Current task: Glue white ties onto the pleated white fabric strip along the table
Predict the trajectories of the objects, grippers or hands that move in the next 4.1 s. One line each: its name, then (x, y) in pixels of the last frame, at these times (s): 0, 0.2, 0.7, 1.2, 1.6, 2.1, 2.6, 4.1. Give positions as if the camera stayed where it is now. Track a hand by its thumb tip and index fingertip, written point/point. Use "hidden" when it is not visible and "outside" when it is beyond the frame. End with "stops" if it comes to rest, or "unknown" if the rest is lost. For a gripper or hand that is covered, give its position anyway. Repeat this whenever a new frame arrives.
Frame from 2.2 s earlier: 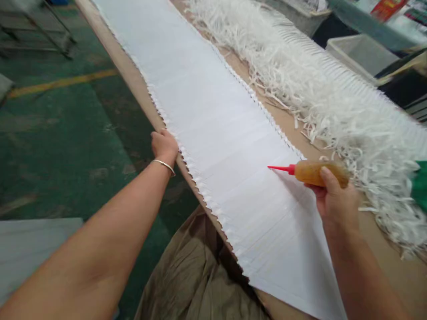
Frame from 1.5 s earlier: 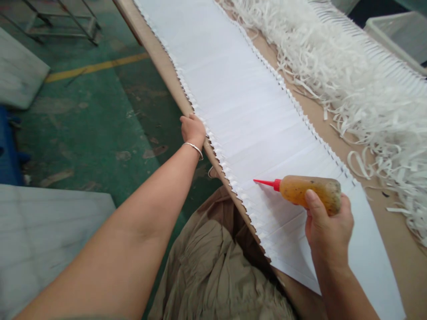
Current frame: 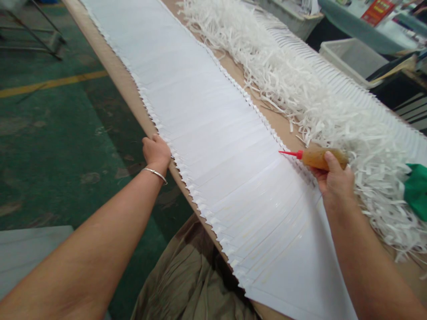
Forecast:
amber glue bottle with red nozzle: (322, 158) (318, 161) (299, 180) (271, 202) (277, 215) (320, 155) (314, 153) (257, 203)
right hand: (325, 153)/(332, 154) (322, 157)/(329, 157) (302, 177)/(310, 173) (266, 208)/(285, 198) (261, 224)/(299, 206) (326, 151)/(332, 149) (318, 150)/(324, 149) (248, 211)/(277, 193)

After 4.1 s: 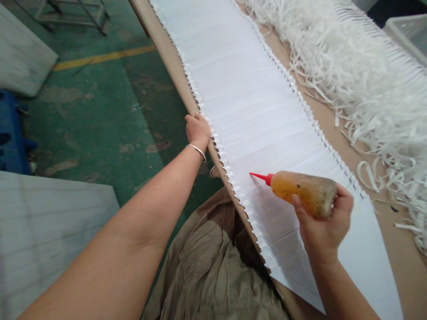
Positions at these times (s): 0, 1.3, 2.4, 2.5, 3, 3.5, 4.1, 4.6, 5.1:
amber glue bottle with red nozzle: (300, 191) (357, 149) (295, 175) (287, 178) (384, 156) (364, 138) (347, 143) (325, 155) hidden
right hand: (291, 197)/(325, 185) (363, 144)/(369, 145) (291, 178)/(311, 173) (285, 180)/(308, 174) (374, 161)/(409, 156) (368, 133)/(378, 137) (354, 137)/(360, 139) (331, 149)/(337, 150) unknown

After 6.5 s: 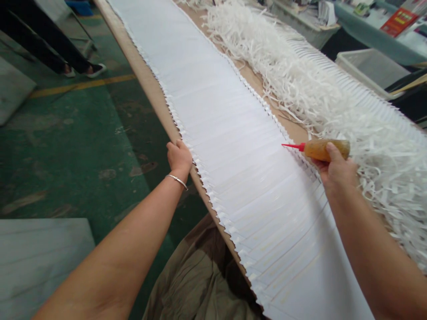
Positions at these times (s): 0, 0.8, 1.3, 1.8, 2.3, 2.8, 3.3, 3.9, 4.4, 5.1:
amber glue bottle with red nozzle: (323, 150) (286, 169) (258, 182) (296, 160) (323, 144) (311, 149) (284, 161) (253, 174) (333, 149) (316, 140)
right hand: (328, 145)/(334, 147) (291, 165)/(299, 164) (255, 185)/(276, 177) unknown

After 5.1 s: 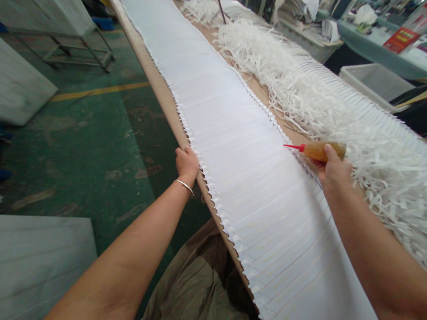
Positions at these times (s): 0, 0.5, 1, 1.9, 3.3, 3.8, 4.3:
amber glue bottle with red nozzle: (322, 151) (307, 157) (275, 167) (333, 151) (293, 155) (267, 163) (252, 169)
right hand: (325, 146)/(335, 149) (310, 151)/(315, 152) (278, 163)/(286, 162) (330, 152)/(351, 150) (296, 149)/(303, 149) (270, 158)/(279, 158) (246, 173)/(268, 160)

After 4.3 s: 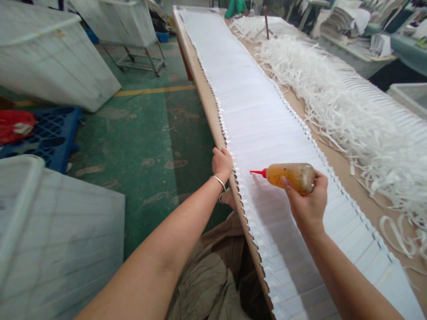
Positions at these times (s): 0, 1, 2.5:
amber glue bottle with red nozzle: (288, 177) (357, 159) (286, 167)
right hand: (282, 180)/(305, 172) (363, 155)/(371, 160) (289, 164)/(300, 165)

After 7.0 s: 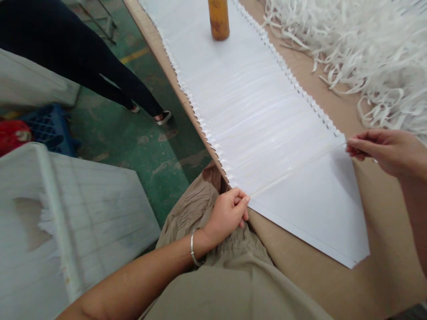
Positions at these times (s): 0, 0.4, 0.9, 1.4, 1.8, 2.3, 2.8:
thin white fabric tie: (298, 168) (292, 168) (289, 169) stops
right hand: (347, 143)/(348, 147) (335, 141)/(339, 144) (333, 142)/(338, 145) (332, 144)/(337, 146) (332, 144)/(338, 146) stops

